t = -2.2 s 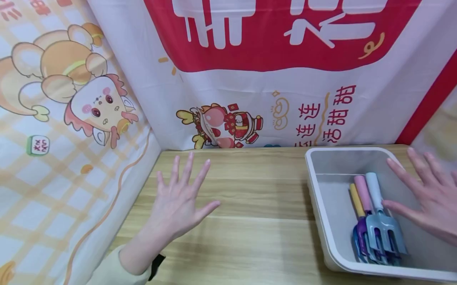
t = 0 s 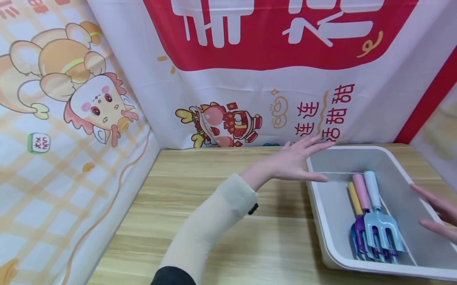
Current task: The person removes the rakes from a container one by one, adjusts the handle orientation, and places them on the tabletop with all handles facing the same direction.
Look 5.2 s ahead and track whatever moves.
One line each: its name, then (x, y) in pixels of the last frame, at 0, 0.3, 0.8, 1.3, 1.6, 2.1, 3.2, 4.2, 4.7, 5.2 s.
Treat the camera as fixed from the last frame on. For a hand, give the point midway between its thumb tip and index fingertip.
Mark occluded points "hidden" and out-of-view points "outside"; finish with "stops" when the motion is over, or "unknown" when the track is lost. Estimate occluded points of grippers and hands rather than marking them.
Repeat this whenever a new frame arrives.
light blue hand rake: (378, 212) (378, 212) (378, 212) (378, 212) (378, 212) (378, 212) (368, 209) (354, 212) (346, 208) (359, 206)
left hand: (326, 160) (332, 162) (344, 161) (354, 169) (363, 175) (372, 189) (356, 197) (344, 204) (338, 203) (347, 201)

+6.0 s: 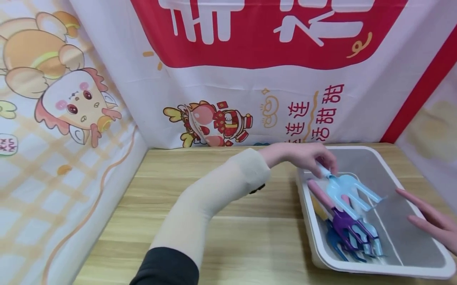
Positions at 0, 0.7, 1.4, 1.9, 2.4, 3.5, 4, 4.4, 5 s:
light blue hand rake: (333, 178) (281, 175) (230, 188) (208, 190) (191, 191) (175, 188) stops
left hand: (322, 177) (273, 174) (227, 186) (204, 193) (189, 192) (174, 188) (174, 190) (174, 191) (175, 181)

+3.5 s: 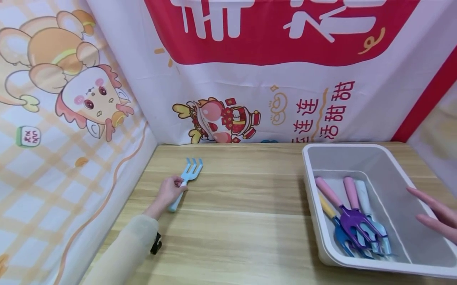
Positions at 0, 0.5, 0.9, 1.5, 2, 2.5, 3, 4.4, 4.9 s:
left hand: (182, 184) (182, 185) (182, 186) (183, 177) (224, 172) (273, 170) (300, 155) (340, 170) (340, 181)

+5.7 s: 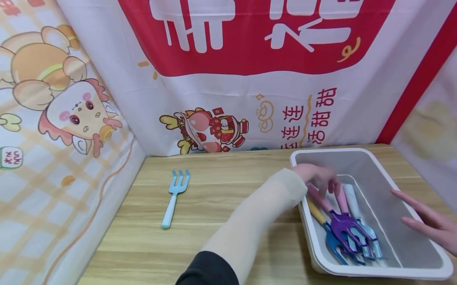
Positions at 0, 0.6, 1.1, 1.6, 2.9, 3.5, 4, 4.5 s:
purple rake with pink handle: (333, 214) (332, 214) (329, 215) (334, 207) (320, 166) (264, 169) (232, 179) (216, 183)
left hand: (323, 196) (316, 202) (313, 202) (317, 194) (301, 162) (249, 174) (223, 186) (209, 190)

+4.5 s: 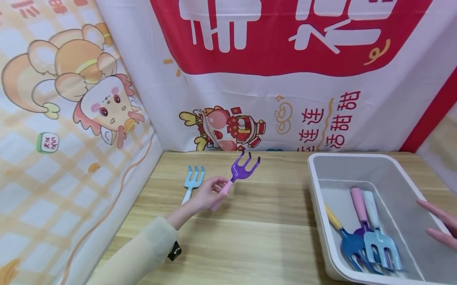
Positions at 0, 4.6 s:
purple rake with pink handle: (232, 181) (218, 191)
left hand: (225, 187) (333, 178)

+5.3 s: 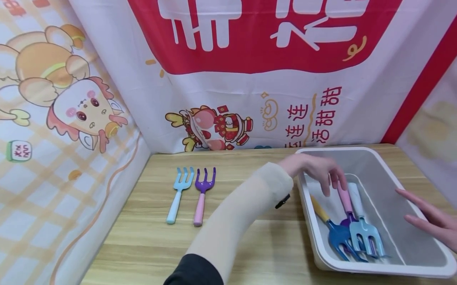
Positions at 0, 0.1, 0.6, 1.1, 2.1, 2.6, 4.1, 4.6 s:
dark blue rake with yellow handle: (329, 223) (329, 223) (329, 223) (336, 221) (332, 223) (332, 221) (333, 196) (333, 193)
left hand: (331, 192) (331, 195) (322, 205) (324, 206) (317, 204) (316, 202) (315, 181) (314, 178)

